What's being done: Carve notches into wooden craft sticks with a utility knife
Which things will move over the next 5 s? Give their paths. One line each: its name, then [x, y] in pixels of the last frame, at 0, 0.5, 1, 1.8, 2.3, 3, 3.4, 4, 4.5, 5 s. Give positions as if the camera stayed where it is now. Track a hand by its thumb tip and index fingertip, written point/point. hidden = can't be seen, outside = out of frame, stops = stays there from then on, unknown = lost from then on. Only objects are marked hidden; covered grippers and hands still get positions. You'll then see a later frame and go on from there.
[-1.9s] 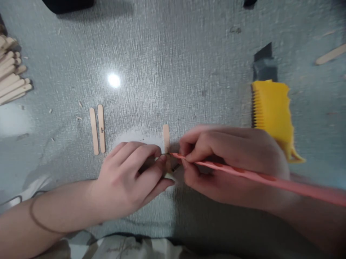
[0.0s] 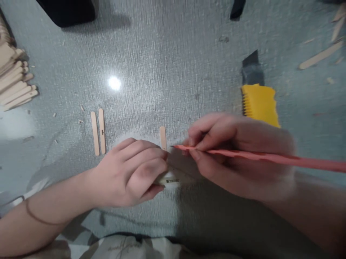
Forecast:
pink pencil: [257, 156] [273, 163] [267, 171] [195, 183] [199, 185] stops
pencil-marked wooden craft stick: [163, 144] [163, 144] [165, 148] [159, 150] [161, 151] [162, 150] [162, 150] [161, 149] [161, 149] [159, 150]
clear triangular ruler: [164, 178] [161, 156] [158, 138] [157, 144] [154, 144] [158, 145] [158, 143] [156, 140] stops
left hand: [164, 184]/[165, 168] [157, 171]/[171, 161] [162, 165]/[166, 164] [153, 154]/[152, 165] [148, 150]/[150, 163] [150, 155]/[152, 166] [159, 159]/[160, 155] [158, 161]/[159, 149] [158, 161]/[160, 148] [157, 158]/[161, 149]
right hand: [192, 146]/[205, 158] [208, 136]/[199, 145] [201, 138]/[193, 149] [178, 154]/[164, 145] stops

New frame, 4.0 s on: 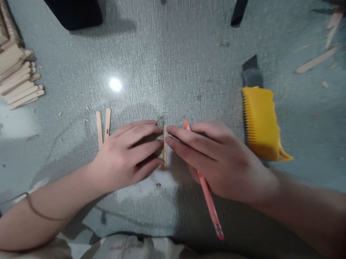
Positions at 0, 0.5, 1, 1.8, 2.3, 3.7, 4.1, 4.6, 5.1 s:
pink pencil: [203, 181] [203, 180] [203, 180] [202, 180] [203, 180] [250, 190] [250, 191] [249, 188] [254, 190]
right hand: [183, 150]/[167, 140] [183, 150]/[166, 141] [182, 151]/[166, 143] [181, 151]/[166, 143] [181, 150]/[168, 144] [182, 155]/[190, 164] [178, 157]/[191, 167] [179, 157]/[192, 167] [178, 160]/[192, 169]

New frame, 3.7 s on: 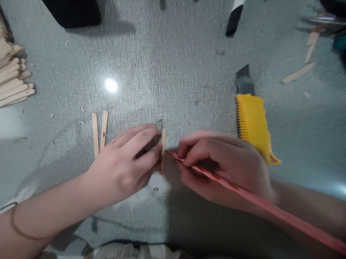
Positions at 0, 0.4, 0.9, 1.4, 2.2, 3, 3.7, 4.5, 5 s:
pink pencil: [249, 196] [249, 198] [247, 194] [253, 196] [248, 182] [261, 193] [258, 202] [243, 196] [243, 198]
pencil-marked wooden craft stick: [163, 151] [163, 152] [163, 152] [163, 152] [162, 152] [160, 163] [160, 157] stops
clear triangular ruler: [157, 142] [157, 143] [158, 143] [157, 143] [152, 137] hidden hidden hidden hidden
left hand: [156, 162]/[161, 149] [154, 160]/[160, 150] [154, 161]/[158, 152] [156, 161]/[158, 153] [152, 155]/[155, 152] [162, 167]/[168, 142] [163, 162]/[160, 147] [160, 159]/[159, 147] [161, 159]/[158, 148]
right hand: [181, 159]/[189, 169] [177, 162]/[190, 172] [178, 162]/[192, 172] [177, 165]/[191, 174] [187, 160]/[199, 168] [190, 163]/[205, 176] [178, 166]/[189, 178] [172, 163]/[184, 173] [174, 164]/[184, 175]

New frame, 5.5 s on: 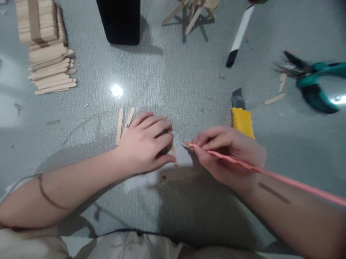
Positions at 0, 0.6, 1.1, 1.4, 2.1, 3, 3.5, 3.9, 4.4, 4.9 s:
pink pencil: [259, 171] [213, 161] [178, 98] [186, 106] stops
yellow utility knife: [243, 123] [243, 123] [243, 123] [243, 123] [254, 133] [234, 202] [208, 173] [207, 168] [221, 167] [215, 173]
pencil-marked wooden craft stick: [174, 150] [175, 165] [175, 165] [175, 165] [175, 165] [160, 148] [160, 144] [162, 144] stops
clear triangular ruler: hidden [159, 149] [149, 149] stops
left hand: [178, 161]/[170, 142] [154, 135]/[169, 124] [153, 120]/[149, 106] [170, 159]/[175, 144] [153, 150]/[162, 142] [151, 146]/[158, 138] [151, 145]/[158, 135] [150, 146]/[159, 135] [151, 144]/[158, 135] [152, 146]/[160, 138]
right hand: [192, 148]/[204, 155] [206, 131]/[198, 126] [183, 121]/[190, 107] [201, 124]/[207, 111] [248, 130]/[243, 110] [197, 165]/[189, 154] [184, 148]/[174, 140] [181, 145]/[174, 139] [187, 149]/[178, 138] [179, 150]/[172, 145]

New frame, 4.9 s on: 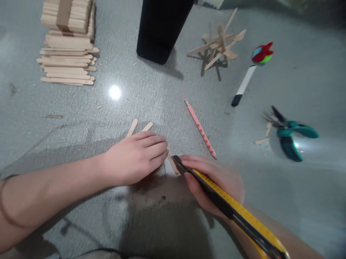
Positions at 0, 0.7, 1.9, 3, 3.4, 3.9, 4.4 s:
yellow utility knife: [230, 205] [225, 205] [224, 210] [243, 200] [242, 198] [251, 194] [252, 204]
plain wooden craft stick: [131, 129] [131, 129] [131, 129] [129, 131] [129, 132] [161, 171] [166, 157]
left hand: [162, 162]/[169, 155] [162, 161]/[168, 156] [163, 160]/[169, 155] [126, 143]/[139, 122] [127, 143]/[144, 123] [170, 161]/[179, 145] [161, 170]/[167, 162]
right hand: [188, 172]/[182, 166] [186, 170]/[179, 166] [185, 172]/[178, 170] [193, 166]/[189, 160] [192, 167]/[189, 160] [197, 160]/[195, 154] [202, 168]/[197, 162]

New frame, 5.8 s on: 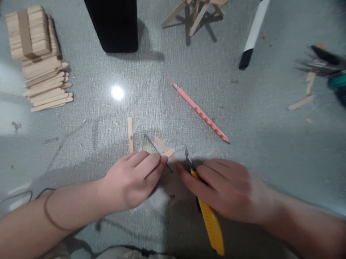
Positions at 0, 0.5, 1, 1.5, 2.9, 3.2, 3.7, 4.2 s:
yellow utility knife: [205, 208] [205, 207] [206, 210] [205, 211] [242, 202] [238, 200] [228, 207] hidden
pencil-marked wooden craft stick: [166, 150] [166, 150] [166, 151] [166, 151] [173, 156] stops
plain wooden craft stick: [165, 156] [165, 156] [159, 159] [105, 133] [106, 146] stops
left hand: [159, 170]/[164, 161] [161, 171]/[163, 162] [162, 181]/[161, 166] [97, 152]/[108, 158] [163, 168]/[170, 153] [163, 165]/[170, 153] [168, 171]/[168, 154] [170, 167]/[167, 154]
right hand: [188, 173]/[177, 168] [188, 173]/[178, 169] [192, 175]/[179, 171] [192, 177]/[181, 174] [196, 167]/[179, 163] [194, 167]/[179, 163] [190, 172]/[177, 171] unknown

